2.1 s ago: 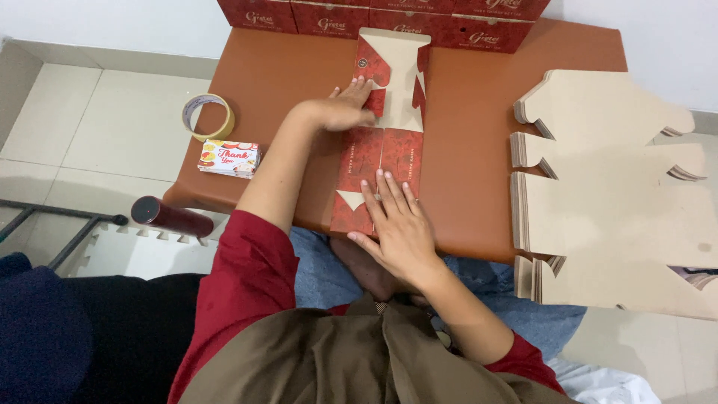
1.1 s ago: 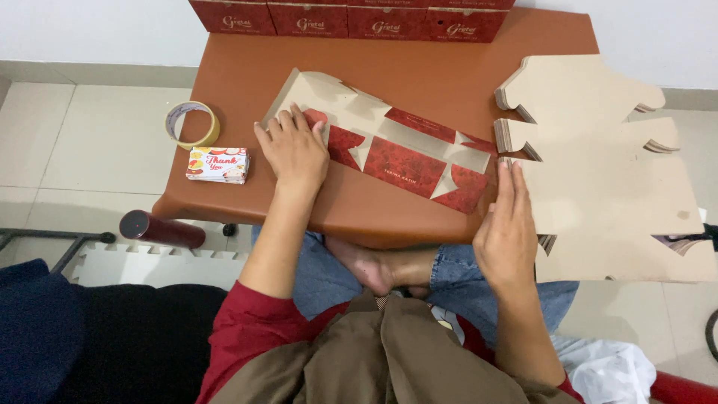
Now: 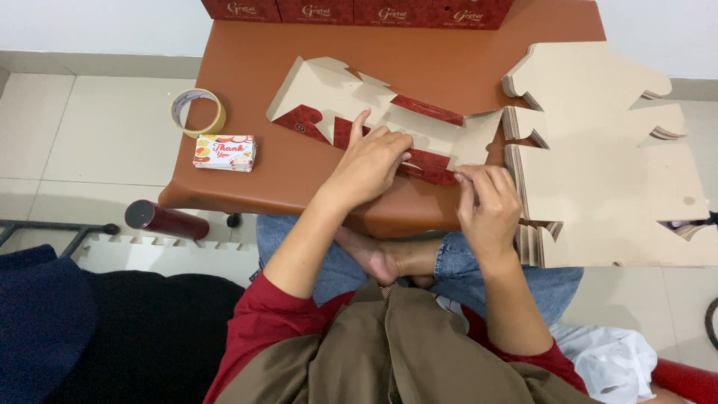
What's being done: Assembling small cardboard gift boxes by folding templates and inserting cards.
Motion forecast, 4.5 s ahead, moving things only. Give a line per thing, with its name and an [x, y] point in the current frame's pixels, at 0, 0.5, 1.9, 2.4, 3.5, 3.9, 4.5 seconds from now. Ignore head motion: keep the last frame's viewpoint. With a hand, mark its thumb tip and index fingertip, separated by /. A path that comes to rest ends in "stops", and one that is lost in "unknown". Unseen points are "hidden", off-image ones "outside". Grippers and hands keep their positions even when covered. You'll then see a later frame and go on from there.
red and tan cardboard gift box: [388, 126] [385, 126] [394, 129] [372, 120] [374, 118] [374, 119] [361, 117]
left hand: [407, 154]/[408, 150] [407, 154]/[408, 150] [319, 147]/[345, 127] [347, 201]/[341, 198] [356, 177]/[352, 169] [358, 175]/[346, 183] [363, 181]/[350, 186]
right hand: [459, 173]/[457, 175] [447, 175]/[449, 176] [453, 213]/[451, 214] [368, 164]/[352, 138] [425, 133]/[420, 114] [421, 148]/[416, 146] [383, 164]/[371, 166]

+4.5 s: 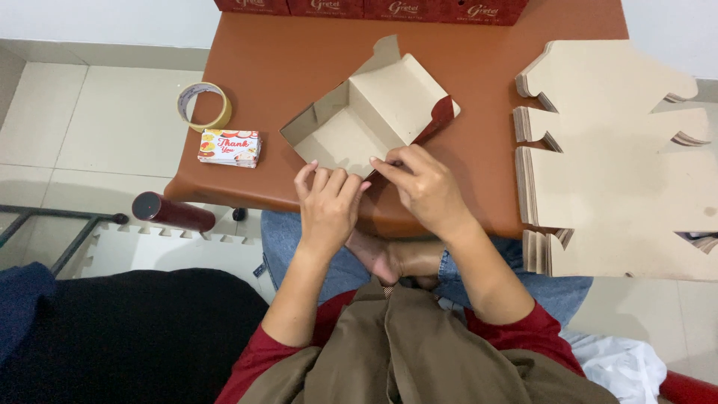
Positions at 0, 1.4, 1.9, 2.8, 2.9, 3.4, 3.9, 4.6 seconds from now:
red and tan cardboard gift box: [368, 116] [397, 122] [401, 125] [403, 114] [402, 120] [399, 110] stops
Thank You card: [229, 146] [229, 146] [229, 146] [229, 146] [229, 146] [229, 146] [224, 145] [212, 140]
left hand: [369, 181]/[356, 186] [333, 135]/[345, 136] [357, 142]/[363, 143] [370, 150]/[381, 137] [363, 157]/[367, 130] [370, 172]/[366, 136] [208, 155]/[188, 140] [192, 157]/[176, 138]
right hand: [390, 165]/[377, 166] [404, 182]/[402, 180] [406, 179]/[403, 178] [384, 183]/[384, 158] [421, 177]/[410, 146] [427, 175]/[436, 143] [231, 161]/[233, 112] [226, 156]/[223, 118]

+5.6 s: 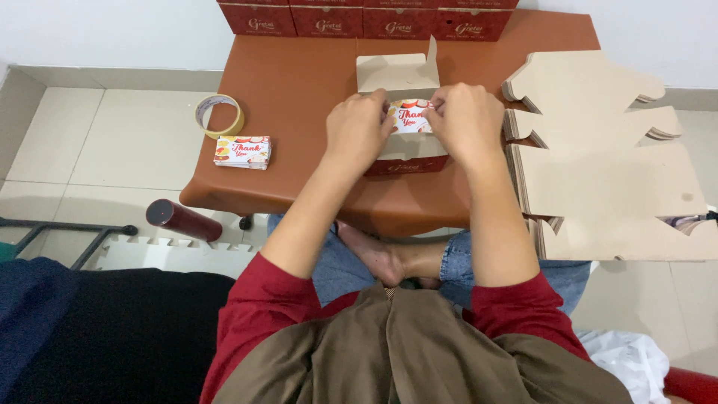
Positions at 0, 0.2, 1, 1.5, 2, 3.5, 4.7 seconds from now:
red and tan cardboard gift box: [402, 116] [402, 116] [412, 113] [416, 120] [416, 141] [415, 140] [420, 136]
left hand: [390, 121]/[382, 114] [384, 108]/[389, 102] [380, 57]/[363, 33] [353, 104]/[350, 85] [360, 145]/[357, 107] [367, 146]/[364, 117] [379, 168]/[379, 155]
right hand: [433, 112]/[435, 114] [425, 104]/[421, 111] [454, 64]/[455, 39] [474, 104]/[479, 86] [466, 144]/[473, 115] [462, 154]/[467, 121] [466, 167]/[461, 163]

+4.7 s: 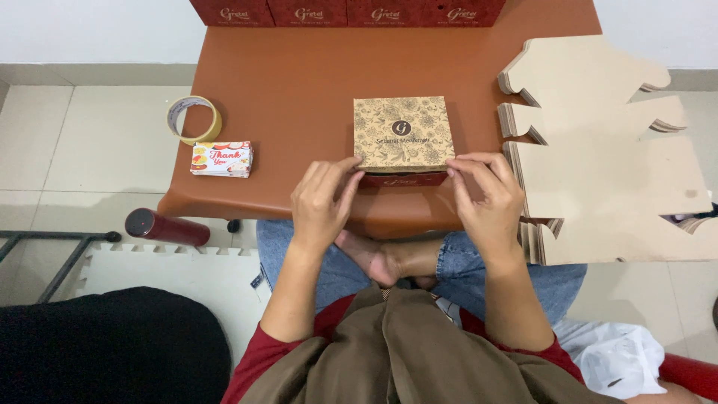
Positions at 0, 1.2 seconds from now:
red and tan cardboard gift box: [402, 139] [424, 130]
left hand: [362, 174]/[361, 161] [370, 172]/[379, 156]
right hand: [452, 168]/[447, 164] [461, 198]/[456, 171]

